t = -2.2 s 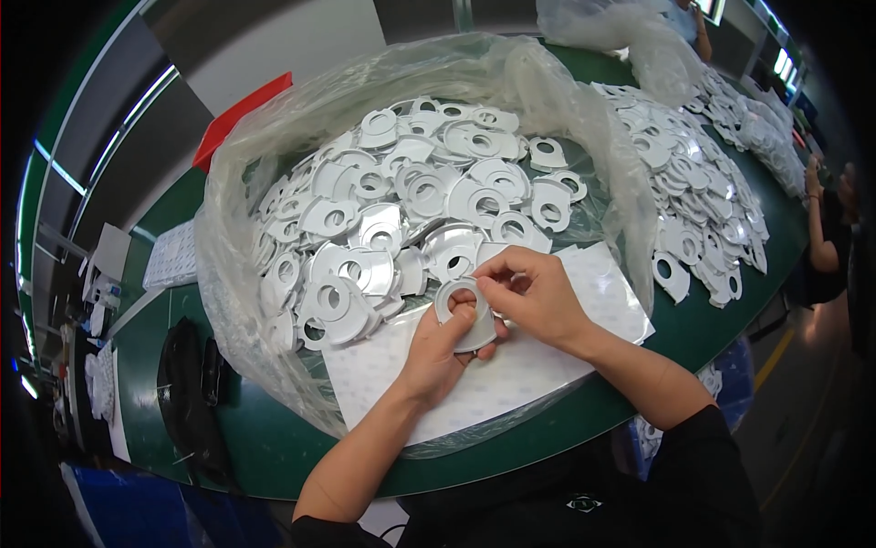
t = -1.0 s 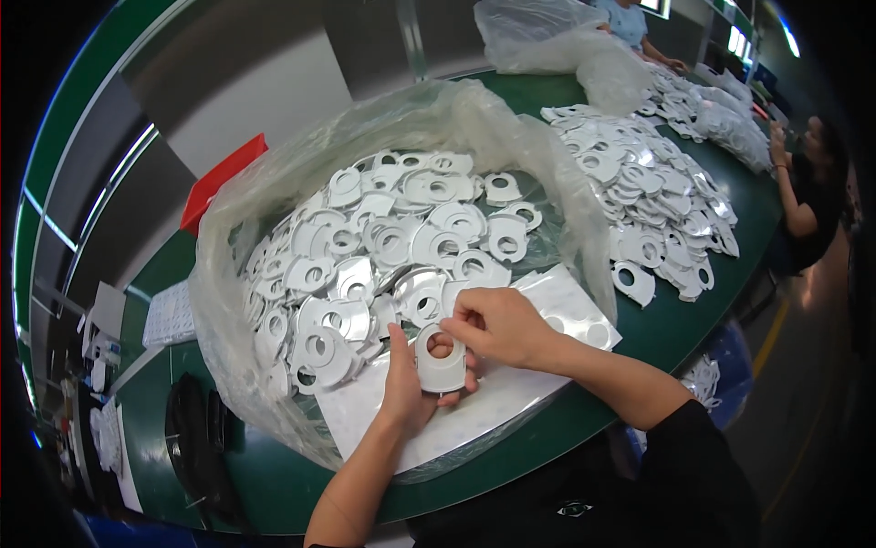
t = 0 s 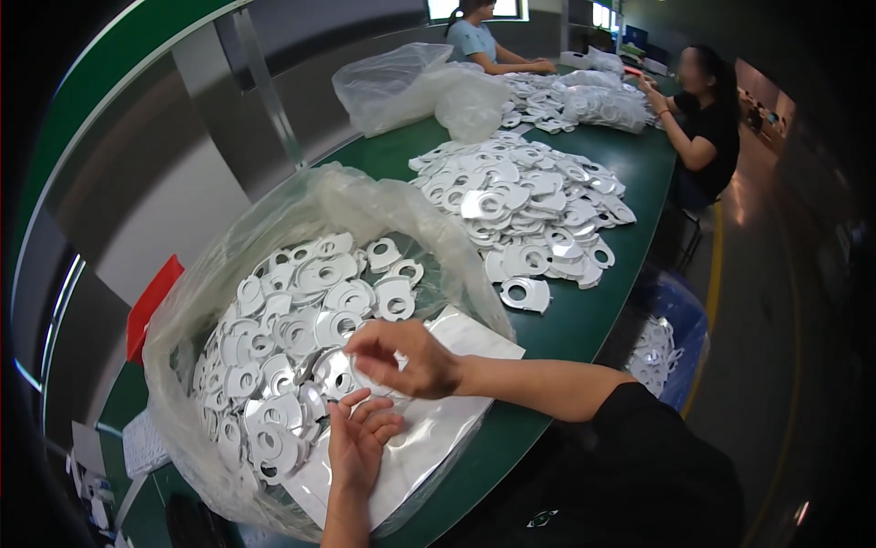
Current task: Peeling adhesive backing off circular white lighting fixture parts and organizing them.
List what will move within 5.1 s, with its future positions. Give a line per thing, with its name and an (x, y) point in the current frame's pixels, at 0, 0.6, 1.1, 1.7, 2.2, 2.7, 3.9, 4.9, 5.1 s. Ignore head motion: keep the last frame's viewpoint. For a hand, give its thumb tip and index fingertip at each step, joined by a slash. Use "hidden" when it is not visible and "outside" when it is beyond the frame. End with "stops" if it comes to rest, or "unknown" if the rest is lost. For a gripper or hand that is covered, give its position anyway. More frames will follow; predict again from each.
white plastic fixture plate: (275, 447) (275, 447) (275, 447) (275, 447) (275, 447) hidden (308, 425) (329, 417) (335, 419)
left hand: (328, 403)/(366, 393) (333, 403)/(365, 394) (343, 398)/(368, 391) (348, 394)/(367, 390) (349, 433)/(332, 405) (312, 436)/(294, 417) (275, 426)/(296, 416) (292, 417)/(326, 402) (295, 417)/(337, 399)
right hand: (365, 365)/(352, 349) (386, 421)/(386, 417) outside outside (343, 390)/(324, 384) (359, 387)/(349, 384) (387, 431)/(383, 419) (397, 500)/(385, 493) (416, 530)/(416, 522)

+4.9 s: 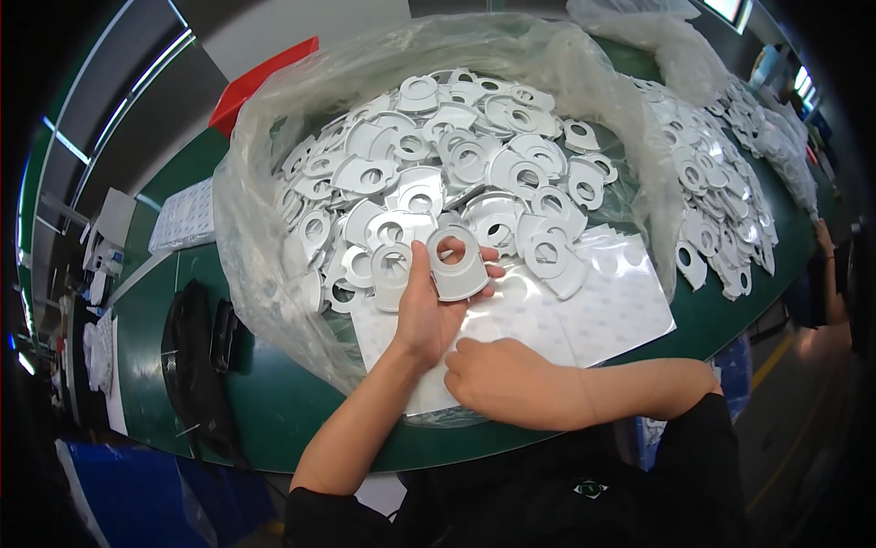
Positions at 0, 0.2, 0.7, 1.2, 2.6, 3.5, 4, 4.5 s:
white plastic fixture plate: (457, 263) (461, 268) (468, 274) (468, 275) (466, 275) (479, 282) stops
translucent adhesive ring: hidden hidden (466, 260) (465, 261) (460, 262) (473, 269) stops
left hand: (412, 241)/(465, 244) (416, 244)/(476, 248) (422, 244)/(489, 259) (422, 246)/(488, 262) (467, 268)/(481, 258) (483, 277)/(487, 243) (422, 248)/(486, 238) (422, 244)/(487, 239)
right hand: (478, 391)/(471, 377) (504, 441)/(508, 431) (491, 261)/(494, 265) (489, 262)/(491, 267) (489, 265)/(492, 264) (494, 252)/(499, 260) (476, 271)/(517, 261) (502, 260)/(513, 260)

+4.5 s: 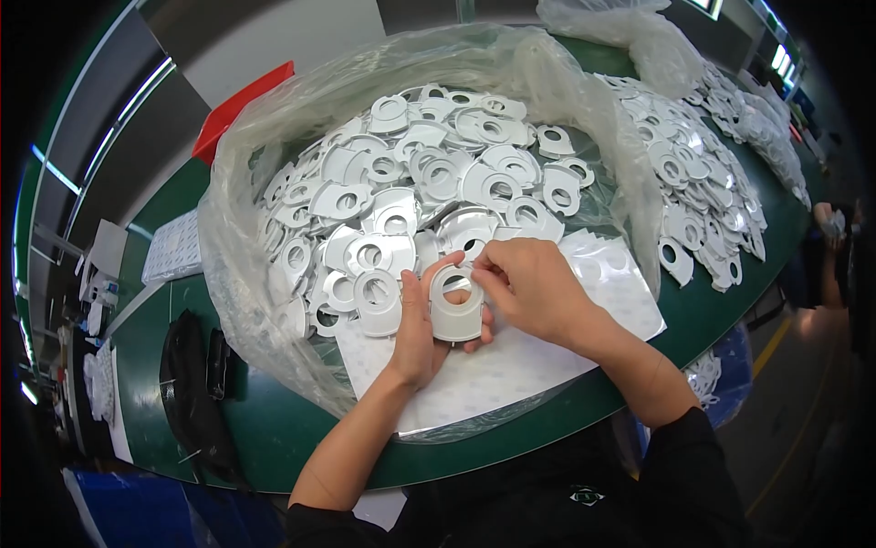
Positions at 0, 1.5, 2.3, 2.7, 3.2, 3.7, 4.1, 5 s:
white plastic fixture plate: (456, 303) (518, 176) hidden hidden hidden hidden hidden hidden
white plastic fixture plate: (378, 301) (378, 301) (376, 282) (421, 279) (433, 281) (439, 293) stops
left hand: (397, 267)/(464, 256) (442, 295)/(440, 252) (395, 289)/(374, 257) (374, 261)/(434, 247) (380, 258)/(445, 250) (387, 265)/(463, 274) (387, 266)/(462, 278) (386, 266)/(458, 280)
right hand: (479, 276)/(491, 275) (572, 170)/(567, 167) (473, 369)/(467, 343) (460, 383)/(450, 350) (469, 393)/(470, 379) (463, 276)/(463, 275) (459, 284)/(462, 281) (459, 290)/(465, 287)

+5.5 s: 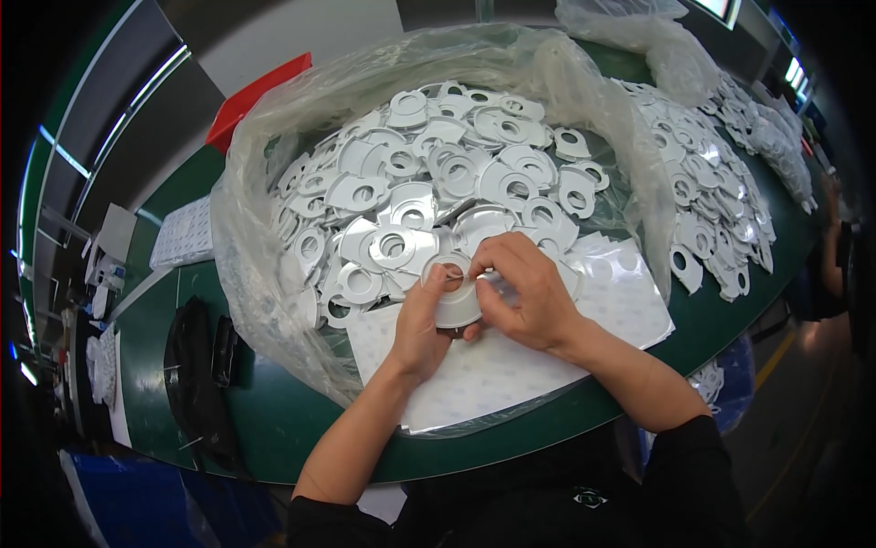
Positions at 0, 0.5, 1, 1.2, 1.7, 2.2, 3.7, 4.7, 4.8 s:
white plastic fixture plate: (452, 290) (451, 290) (466, 301) (470, 305) (471, 306) (612, 103) hidden hidden hidden
white plastic fixture plate: (401, 248) (401, 248) (401, 248) (401, 248) (401, 248) (401, 248) (441, 266) (449, 278) (455, 278)
translucent adhesive ring: (449, 277) (449, 277) (465, 289) (470, 292) (475, 294) hidden hidden hidden hidden
left hand: (424, 262)/(463, 276) (459, 275)/(471, 280) (484, 293)/(491, 296) (468, 281)/(498, 297) (407, 256)/(490, 301) (458, 275)/(493, 279) (398, 247)/(451, 230) (407, 250)/(474, 253) (409, 250)/(477, 257)
right hand: (486, 286)/(484, 274) (490, 283)/(482, 266) (486, 272)/(490, 277) (484, 274)/(498, 282) (477, 303)/(515, 281) (631, 151)/(618, 146) (439, 412)/(426, 390) (476, 306)/(478, 303) (483, 265)/(484, 266)

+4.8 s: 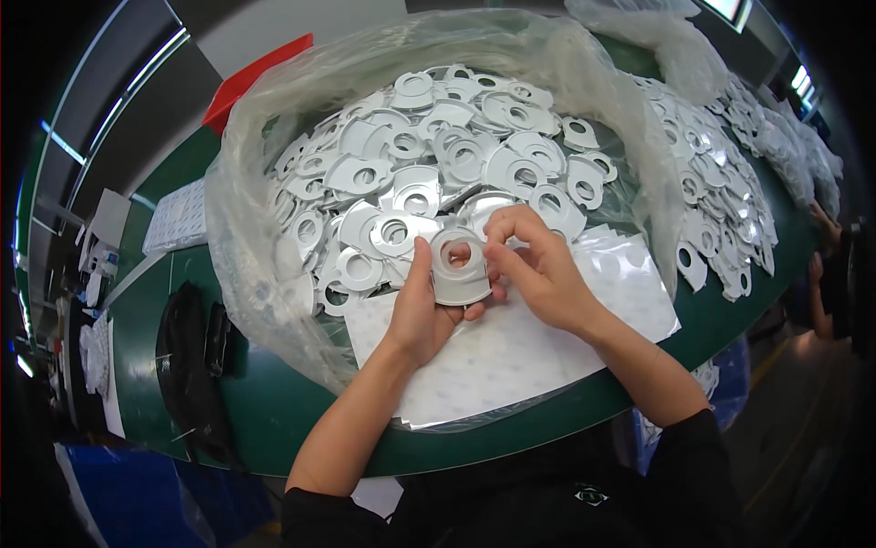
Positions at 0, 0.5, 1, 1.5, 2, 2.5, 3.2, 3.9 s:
white plastic fixture plate: (460, 266) (460, 269) (462, 269) (460, 271) (474, 283) (472, 287) (710, 115) hidden
translucent adhesive ring: (460, 255) (457, 256) (459, 256) (456, 257) (473, 269) (473, 274) hidden hidden
left hand: (411, 236)/(481, 245) (414, 238)/(481, 254) (414, 237)/(480, 256) (407, 239)/(481, 256) (425, 247)/(500, 273) (416, 244)/(485, 281) (414, 255)/(412, 221) (407, 254)/(393, 242)
right hand: (489, 253)/(491, 255) (483, 253)/(483, 257) (481, 254)/(483, 257) (481, 258)/(488, 241) (488, 256)/(498, 263) (483, 288)/(516, 268) (688, 146)/(673, 135) (462, 340)/(457, 305)

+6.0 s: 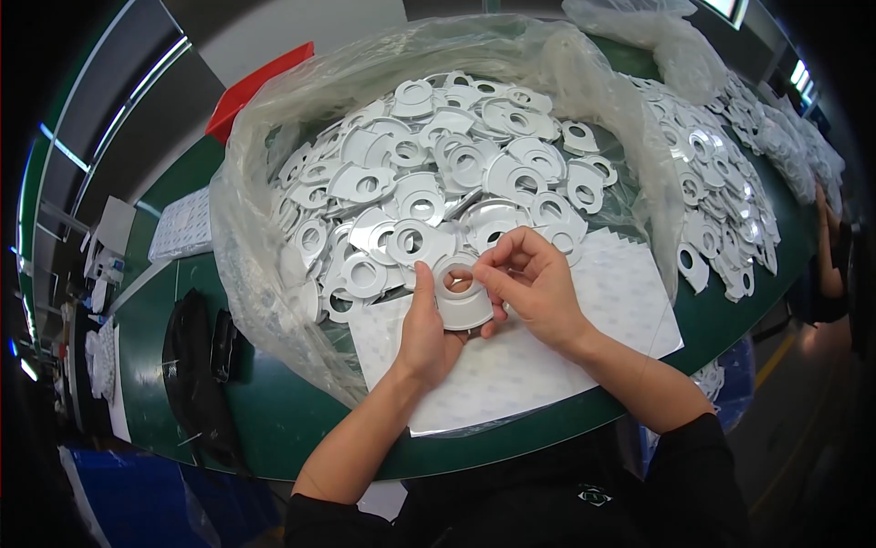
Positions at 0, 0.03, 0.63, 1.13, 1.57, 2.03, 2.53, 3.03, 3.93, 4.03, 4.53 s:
white plastic fixture plate: (461, 292) (462, 292) (461, 291) (458, 292) (467, 296) (476, 306) (476, 302) (504, 232) hidden hidden hidden
white plastic fixture plate: (418, 245) (418, 245) (418, 245) (418, 245) (418, 245) (418, 245) (418, 245) (418, 245) (398, 243) (392, 245) (457, 293)
translucent adhesive ring: (457, 277) (458, 277) (456, 278) (454, 279) (463, 284) (476, 294) (476, 289) hidden hidden hidden hidden
left hand: (417, 260)/(481, 271) (416, 261)/(480, 272) (402, 260)/(479, 273) (397, 263)/(468, 265) (407, 266)/(492, 269) (422, 274)/(508, 290) (414, 263)/(495, 291) (431, 262)/(477, 258) (419, 263)/(373, 206) (413, 259)/(366, 204) (463, 286)/(457, 280)
right hand: (482, 270)/(492, 262) (482, 270)/(492, 262) (479, 277)/(497, 270) (489, 284)/(482, 265) (490, 277)/(482, 268) (482, 277)/(509, 290) (482, 304)/(519, 282) (561, 205)/(554, 208) (434, 386)/(418, 359) (433, 381)/(418, 355) (446, 387)/(443, 377)

